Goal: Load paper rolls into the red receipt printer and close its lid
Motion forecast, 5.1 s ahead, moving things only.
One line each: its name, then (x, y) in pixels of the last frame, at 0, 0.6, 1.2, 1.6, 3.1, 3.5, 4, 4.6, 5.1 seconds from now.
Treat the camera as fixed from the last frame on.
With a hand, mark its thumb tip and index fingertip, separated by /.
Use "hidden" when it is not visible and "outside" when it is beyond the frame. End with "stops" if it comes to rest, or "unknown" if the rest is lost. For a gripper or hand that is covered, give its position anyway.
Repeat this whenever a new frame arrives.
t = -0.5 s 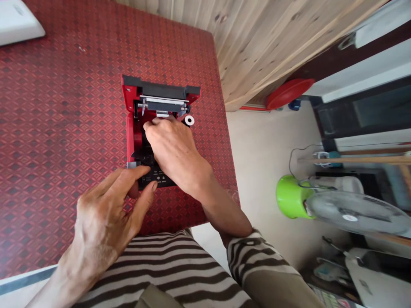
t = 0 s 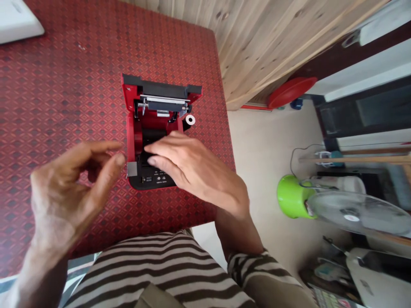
left hand: (122, 158)/(120, 145) (130, 88)/(131, 97) (142, 130)/(143, 118) unknown
right hand: (149, 158)/(147, 156) (174, 163)/(159, 165) (173, 168)/(162, 168) (172, 170)/(163, 168) (194, 180)/(190, 172) (204, 165)/(195, 158) (149, 127)/(141, 129) (155, 144)/(149, 142) (157, 142)/(147, 135)

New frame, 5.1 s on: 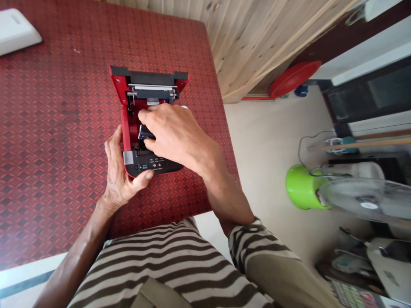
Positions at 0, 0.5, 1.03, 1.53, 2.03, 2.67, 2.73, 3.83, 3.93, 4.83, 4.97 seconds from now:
red and black receipt printer: (146, 130) (149, 130) (150, 129) (152, 128) (149, 128) (148, 129) (149, 128) (137, 132) (138, 133) (135, 134) (134, 134)
black paper roll with white end: (146, 133) (210, 127) (183, 138) (173, 149) stops
black paper roll with white end: (185, 107) (185, 107) (185, 107) (185, 107) (185, 107) (185, 107) (185, 107) (183, 115) (180, 116) (192, 103) (205, 98)
left hand: (157, 179)/(125, 127) (155, 177)/(126, 126) (150, 174)/(126, 126) unknown
right hand: (151, 132)/(141, 127) (200, 143)/(206, 120) (183, 146)/(185, 135) (184, 157)/(183, 142) (178, 155)/(177, 139) (181, 156)/(178, 140) (187, 149)/(184, 137) (176, 114)/(178, 117) (172, 115)/(175, 119) (180, 112)/(185, 101) (188, 113)/(193, 94)

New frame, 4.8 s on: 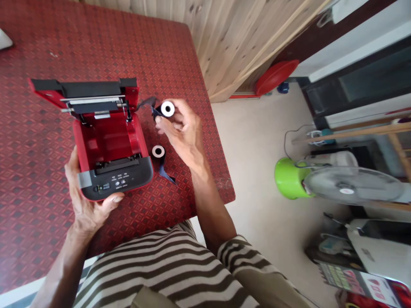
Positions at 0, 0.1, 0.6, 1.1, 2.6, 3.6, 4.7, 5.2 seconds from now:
red and black receipt printer: (109, 144) (108, 145) (97, 145) (92, 146) (100, 147) (103, 149) (104, 142) (97, 142)
black paper roll with white end: (166, 110) (171, 107) (84, 157) (85, 146) hidden hidden (107, 145) (102, 144)
left hand: (129, 197)/(78, 147) (124, 197)/(75, 148) (115, 200)/(67, 151) (109, 197)/(58, 149) (72, 139)/(74, 118) (55, 155)/(71, 135) (80, 171)/(78, 147) (63, 180)/(76, 152)
right hand: (155, 119)/(159, 108) (158, 122)/(162, 102) (104, 158)/(98, 153) (97, 139)/(101, 147) (109, 180)/(100, 176) (120, 184)/(109, 180) (137, 183)/(131, 180) unknown

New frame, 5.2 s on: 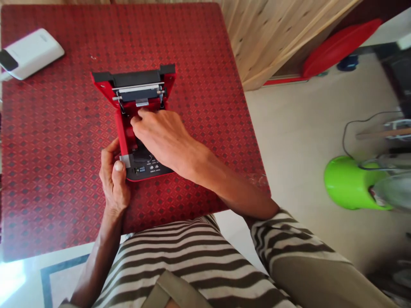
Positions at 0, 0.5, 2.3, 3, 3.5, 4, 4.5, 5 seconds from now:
red and black receipt printer: (143, 131) (144, 130) (143, 132) (143, 133) (145, 133) (144, 133) (148, 136) (148, 138)
black paper roll with white end: hidden hidden (181, 144) (154, 137) (141, 134) (148, 132) stops
black paper roll with white end: (145, 133) (141, 133) (178, 112) stops
left hand: (120, 163)/(124, 140) (122, 161)/(123, 140) (120, 161)/(123, 140) (121, 160)/(123, 140) (113, 158)/(122, 139) (98, 59)/(99, 75) (131, 133)/(124, 108) (135, 144)/(123, 110)

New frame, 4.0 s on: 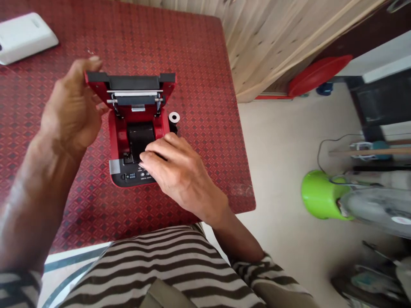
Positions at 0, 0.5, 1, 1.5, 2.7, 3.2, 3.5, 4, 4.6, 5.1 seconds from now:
black paper roll with white end: (141, 134) (141, 134) (141, 134) (141, 134) (141, 134) (134, 136) (144, 138) (173, 142) (181, 164) (181, 165)
left hand: (93, 55)/(93, 72) (124, 137)/(119, 109) (127, 148)/(117, 111) (105, 154)/(114, 133) (117, 165)/(114, 141) (136, 192)/(112, 137) (135, 188)/(112, 136) (136, 185)/(112, 136) (136, 184)/(116, 137) (137, 184)/(117, 136)
right hand: (147, 160)/(143, 161) (155, 170)/(149, 163) (156, 170)/(148, 163) (171, 178)/(168, 164) (188, 173)/(183, 164) (133, 127)/(128, 134) unknown

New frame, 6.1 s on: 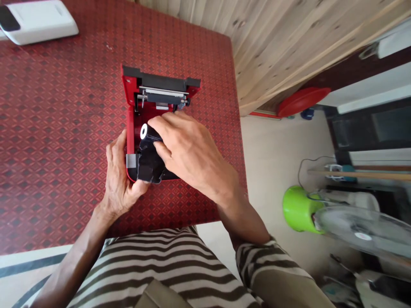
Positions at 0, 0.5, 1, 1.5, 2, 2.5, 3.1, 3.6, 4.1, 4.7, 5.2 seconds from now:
red and black receipt printer: (154, 131) (155, 132) (158, 131) (159, 138) (157, 139) (157, 139) (157, 139) (158, 139) (157, 131) stops
black paper roll with white end: (149, 133) (148, 134) (157, 134) (157, 134) (157, 134) (157, 134) (157, 134) (157, 134) (157, 134) (148, 135) (150, 131)
left hand: (152, 176)/(133, 131) (153, 177)/(132, 131) (78, 118)/(107, 101) (124, 78)/(128, 88) (143, 138)/(133, 110) (142, 140)/(136, 110) (133, 164)/(133, 134) (135, 162)/(135, 135) (132, 160)/(130, 134) (137, 165)/(131, 127) (138, 163)/(131, 126)
right hand: (162, 137)/(150, 133) (152, 129)/(148, 137) (156, 165)/(153, 156) (169, 155)/(162, 159) (169, 162)/(166, 162) (168, 160)/(164, 160) (189, 170)/(192, 170) (190, 171)/(192, 167) (197, 154)/(195, 149) (149, 125)/(147, 130) (152, 132)/(142, 131)

